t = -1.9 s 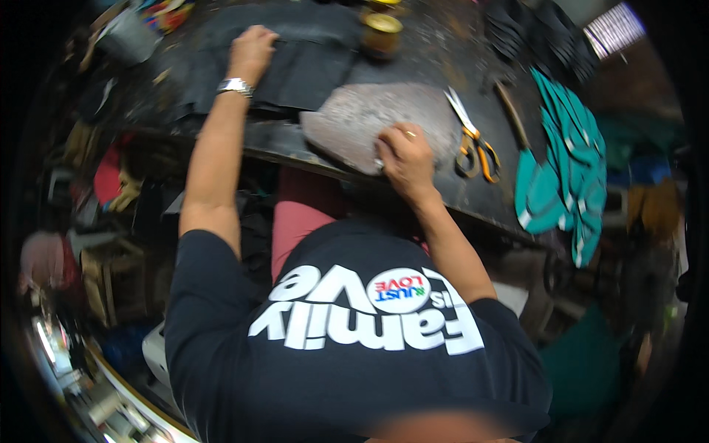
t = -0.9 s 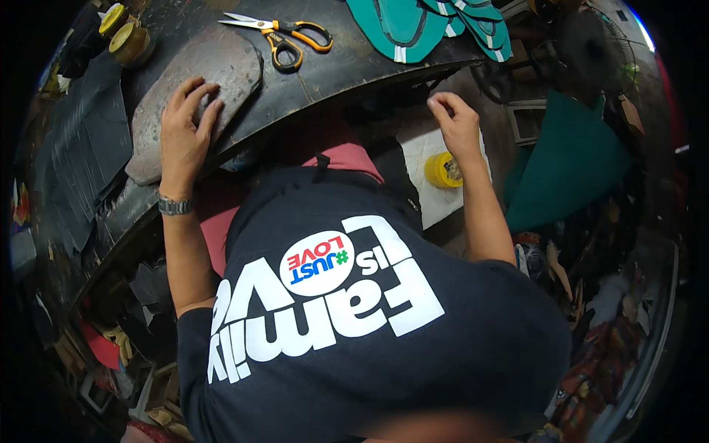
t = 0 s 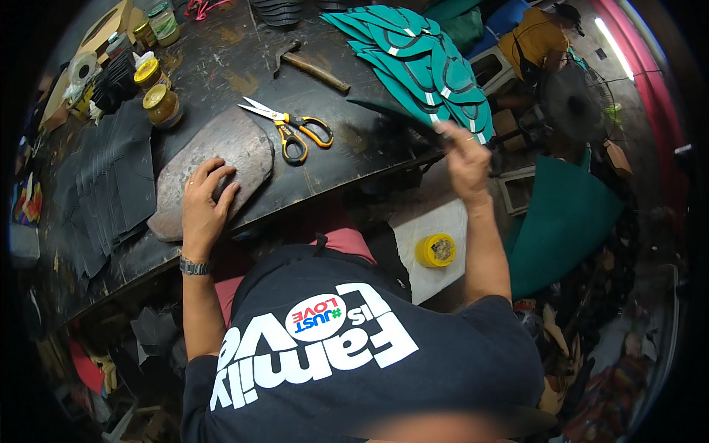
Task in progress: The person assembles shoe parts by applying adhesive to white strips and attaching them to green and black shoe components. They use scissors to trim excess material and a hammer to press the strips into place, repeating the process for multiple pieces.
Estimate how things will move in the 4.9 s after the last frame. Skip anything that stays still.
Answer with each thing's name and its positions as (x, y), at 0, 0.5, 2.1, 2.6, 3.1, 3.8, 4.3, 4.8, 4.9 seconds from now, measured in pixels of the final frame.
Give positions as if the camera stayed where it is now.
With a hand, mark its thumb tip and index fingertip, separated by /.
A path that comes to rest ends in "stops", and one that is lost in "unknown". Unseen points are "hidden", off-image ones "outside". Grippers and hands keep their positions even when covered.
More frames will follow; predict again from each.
green shoe upper piece: (404, 115) (457, 81) (461, 74) (459, 69) (465, 16) hidden hidden hidden hidden
wooden-handled hammer: (310, 69) (310, 69) (310, 69) (310, 69) (310, 69) (305, 65) (349, 63) (360, 71) (360, 71)
orange and black scissors: (287, 122) (287, 122) (287, 122) (287, 122) (287, 122) (287, 122) (287, 122) (319, 99) (338, 94)
right hand: (447, 144)/(438, 125) (464, 104)/(459, 91) (443, 86)/(456, 69) (448, 86)/(450, 68) (474, 45)/(480, 27) (334, 80)/(321, 60) (354, 88)/(349, 65) (338, 114)/(327, 99) (352, 109)/(345, 94)

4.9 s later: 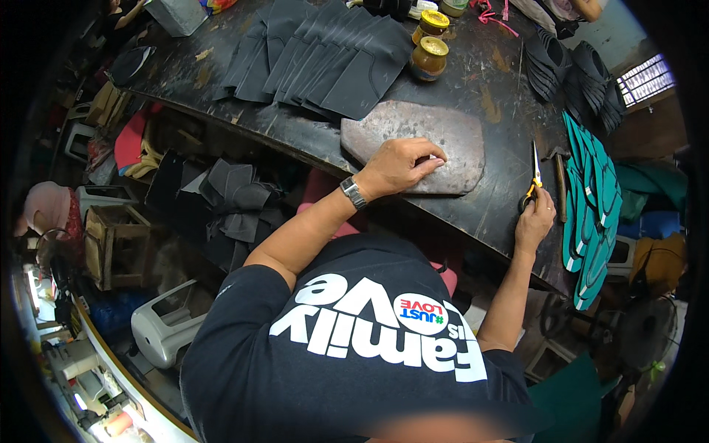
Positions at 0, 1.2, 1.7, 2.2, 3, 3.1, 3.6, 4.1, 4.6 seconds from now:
bundle of black shoe pieces: (236, 202) (236, 202) (236, 202) (236, 202) (246, 206) (245, 204) (245, 206) (402, 167) (462, 153)
left hand: (440, 165)/(440, 159) (403, 140)/(426, 136) (420, 146)/(430, 141) (425, 153)/(429, 148) (248, 210)/(233, 194) (251, 213)/(233, 193) (263, 219)/(248, 219) (366, 167)/(351, 152) (478, 161)/(485, 129)
right hand: (533, 202)/(538, 187) (466, 342)/(494, 332) (463, 341)/(495, 329) (465, 341)/(497, 327) (463, 273)/(478, 266) (453, 268)/(465, 256) (410, 251)/(401, 221) (489, 230)/(544, 170) (477, 178)/(528, 152)

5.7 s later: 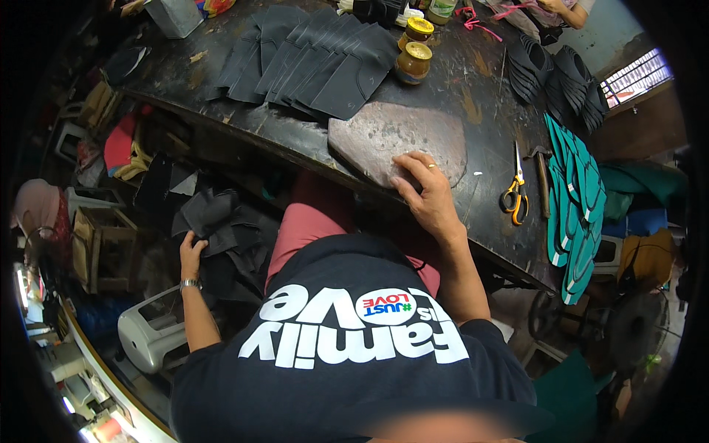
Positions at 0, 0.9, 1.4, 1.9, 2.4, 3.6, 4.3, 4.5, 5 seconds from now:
orange and black scissors: (517, 184) (523, 186) (524, 189) (528, 200) stops
yellow adhesive jar: hidden (457, 340) (457, 340) (457, 340) (457, 340) (457, 340) (473, 330) (498, 281) (486, 177)
yellow jar lid: hidden hidden hidden hidden hidden (470, 346) (485, 336) (516, 294) (498, 175)
bundle of black shoe pieces: (219, 227) (220, 205) stops
left hand: (205, 241)/(204, 231) (241, 211)/(233, 203) (397, 155)/(400, 145) (413, 171)/(422, 158) (402, 160)/(407, 157) (394, 157)/(387, 159) (399, 162)/(394, 163) (434, 205)/(440, 188) (471, 210)/(491, 161)
right hand: (398, 181)/(401, 160) (516, 194)/(526, 183) (513, 199)/(526, 189) (425, 173)/(436, 142) (404, 172)/(413, 141) (487, 327)/(507, 322) (467, 334)/(498, 324) (487, 301)/(527, 271) (466, 188)/(500, 151)

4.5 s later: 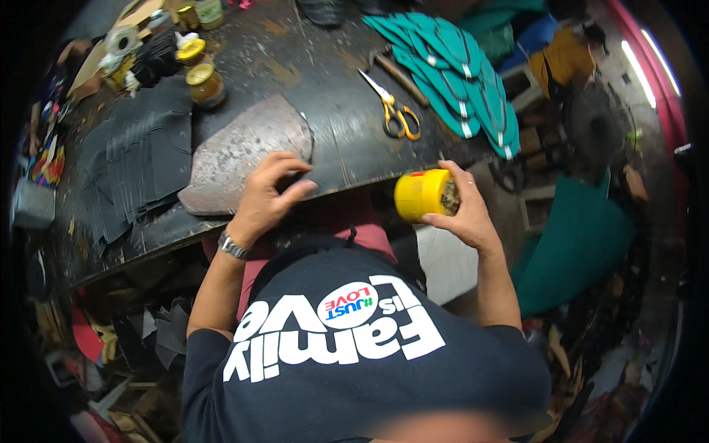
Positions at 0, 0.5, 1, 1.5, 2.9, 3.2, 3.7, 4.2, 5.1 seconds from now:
yellow adhesive jar: (422, 196) (336, 120) (338, 124) (342, 133) (345, 109) stops
yellow jar lid: (448, 195) (342, 112) (339, 117) (354, 107) (443, 132) (446, 131) (292, 150) (249, 168) (258, 174)
left hand: (307, 186)/(301, 168) (348, 158)/(333, 102) (350, 162)/(339, 109) (349, 163)/(345, 107) (343, 140)/(325, 80) (341, 125)/(319, 76) (265, 150)/(296, 107) (202, 169)/(267, 125) (229, 184)/(274, 131)
right hand: (427, 219)/(444, 165) (327, 144)/(333, 88) (326, 139)/(331, 98) (343, 125)/(355, 87) (433, 138)/(466, 116) (435, 142)/(453, 124) (304, 198)/(293, 175) (258, 211)/(243, 195) (266, 202)/(257, 189)

